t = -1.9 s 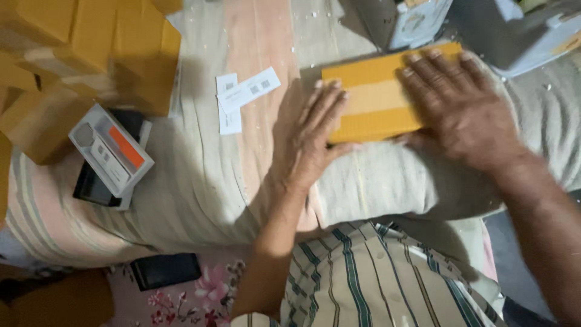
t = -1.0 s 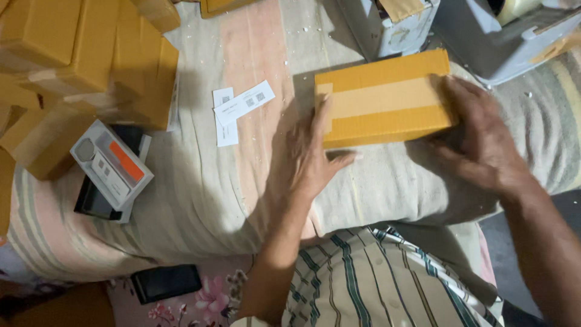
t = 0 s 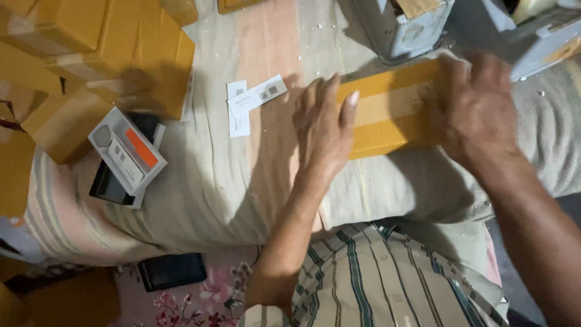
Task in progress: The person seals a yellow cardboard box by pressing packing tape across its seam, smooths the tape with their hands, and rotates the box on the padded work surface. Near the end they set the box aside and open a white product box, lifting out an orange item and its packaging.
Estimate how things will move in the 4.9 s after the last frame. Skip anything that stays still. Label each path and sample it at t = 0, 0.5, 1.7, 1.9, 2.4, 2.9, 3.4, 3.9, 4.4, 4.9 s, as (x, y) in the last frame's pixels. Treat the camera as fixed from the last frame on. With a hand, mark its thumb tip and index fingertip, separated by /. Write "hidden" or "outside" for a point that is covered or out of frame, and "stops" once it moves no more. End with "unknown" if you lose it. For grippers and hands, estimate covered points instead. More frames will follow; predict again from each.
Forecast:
yellow taped cardboard box: (399, 106) (399, 111) (395, 110) (398, 110) (398, 109) (398, 108) (399, 109) (393, 108) (389, 108) (387, 107)
left hand: (354, 101)/(336, 79) (372, 71)/(362, 84) (337, 99)/(309, 73) (372, 101)/(346, 69) (376, 86)/(355, 66) (362, 86)/(335, 77) (359, 89)/(337, 83) (345, 101)/(326, 79) (340, 113)/(322, 86) (331, 121)/(318, 97)
right hand: (426, 97)/(444, 60) (399, 75)/(412, 73) (425, 87)/(456, 42) (382, 103)/(407, 61) (393, 93)/(416, 61) (383, 90)/(435, 49) (408, 80)/(447, 62) (426, 80)/(465, 40) (438, 101)/(471, 58) (431, 104)/(473, 60)

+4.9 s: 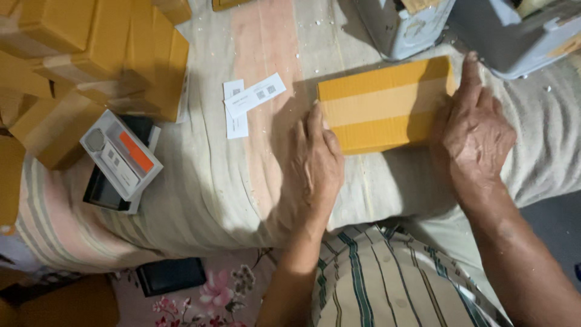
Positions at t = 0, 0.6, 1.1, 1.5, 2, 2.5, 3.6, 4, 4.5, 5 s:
left hand: (330, 121)/(317, 96) (343, 105)/(320, 85) (327, 81)/(318, 82) (338, 71)/(332, 75) (343, 87)/(323, 65) (355, 87)/(307, 69) (343, 90)/(313, 63) (346, 104)/(303, 83) (348, 104)/(304, 84) (350, 105)/(308, 82)
right hand: (432, 102)/(475, 56) (408, 86)/(458, 35) (441, 70)/(458, 64) (401, 60)/(418, 61) (408, 77)/(436, 37) (409, 82)/(463, 33) (424, 78)/(466, 28) (416, 95)/(478, 42) (429, 101)/(487, 60) (424, 102)/(468, 51)

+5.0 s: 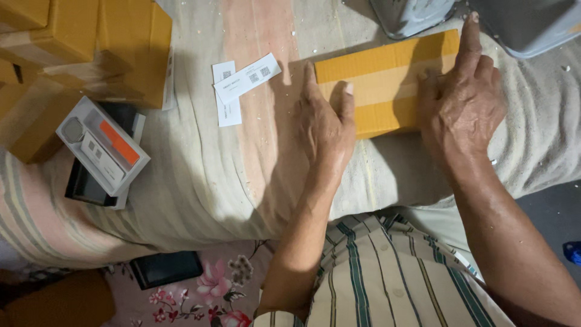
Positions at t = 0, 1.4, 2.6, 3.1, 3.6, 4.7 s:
yellow taped cardboard box: (389, 85) (387, 75) (385, 76) (391, 80) (389, 76) (382, 69)
left hand: (349, 87)/(304, 62) (325, 93)/(310, 66) (357, 37)/(353, 36) (330, 57)/(316, 44) (351, 102)/(339, 67) (344, 56)/(318, 46)
right hand: (428, 84)/(480, 26) (381, 93)/(381, 49) (362, 48)/(369, 36) (429, 46)/(449, 17) (366, 104)/(377, 58) (424, 35)/(442, 37)

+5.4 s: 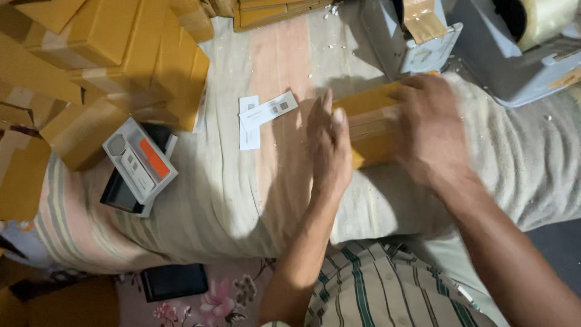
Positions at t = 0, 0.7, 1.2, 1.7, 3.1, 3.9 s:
yellow taped cardboard box: (390, 121) (406, 121) (404, 122) (402, 122) (407, 122) (403, 118)
left hand: (339, 113)/(328, 93) (332, 114)/(339, 89) (307, 129)/(307, 99) (344, 133)/(325, 110) (359, 112)/(334, 83) (388, 120)/(350, 91)
right hand: (391, 120)/(395, 91) (424, 105)/(437, 76) (336, 110)/(356, 69) (400, 132)/(427, 90) (410, 131)/(441, 98) (397, 117)/(424, 74)

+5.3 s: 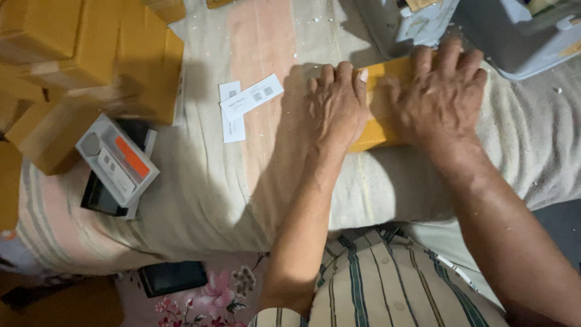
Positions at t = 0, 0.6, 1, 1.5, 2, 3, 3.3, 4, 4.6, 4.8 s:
left hand: (362, 73)/(350, 77) (347, 84)/(344, 75) (337, 80)/(332, 73) (350, 76)/(341, 80) (345, 74)/(338, 74) (377, 76)/(364, 77) (371, 75)/(365, 74) (366, 66)/(359, 74) (372, 67)/(364, 71) (372, 61)/(358, 76)
right hand: (387, 87)/(425, 58) (363, 88)/(365, 72) (347, 77)/(366, 77) (403, 62)/(425, 60) (350, 95)/(358, 70) (386, 79)/(405, 72) (421, 67)/(434, 63) (387, 61)/(406, 70) (393, 68)/(404, 73) (392, 55)/(417, 54)

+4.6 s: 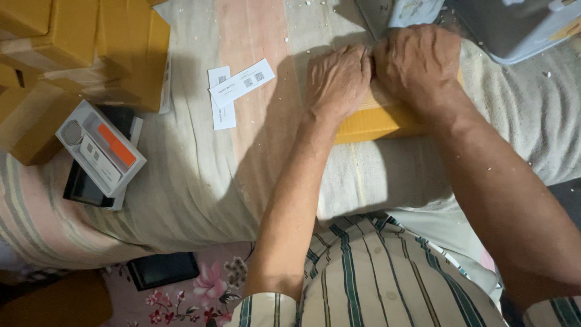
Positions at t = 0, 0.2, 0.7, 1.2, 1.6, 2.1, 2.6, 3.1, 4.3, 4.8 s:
left hand: (364, 54)/(357, 59) (365, 47)/(350, 63) (362, 87)/(325, 56) (349, 80)/(325, 53) (346, 80)/(327, 54) (350, 82)/(324, 56) (361, 90)/(324, 58) (347, 84)/(324, 55) (349, 83)/(313, 76) (362, 87)/(318, 85)
right hand: (386, 55)/(397, 61) (385, 41)/(410, 41) (387, 78)/(425, 30) (399, 73)/(426, 38) (406, 70)/(426, 37) (389, 86)/(431, 38) (402, 87)/(446, 35) (412, 83)/(448, 29) (394, 90)/(471, 29) (401, 84)/(457, 27)

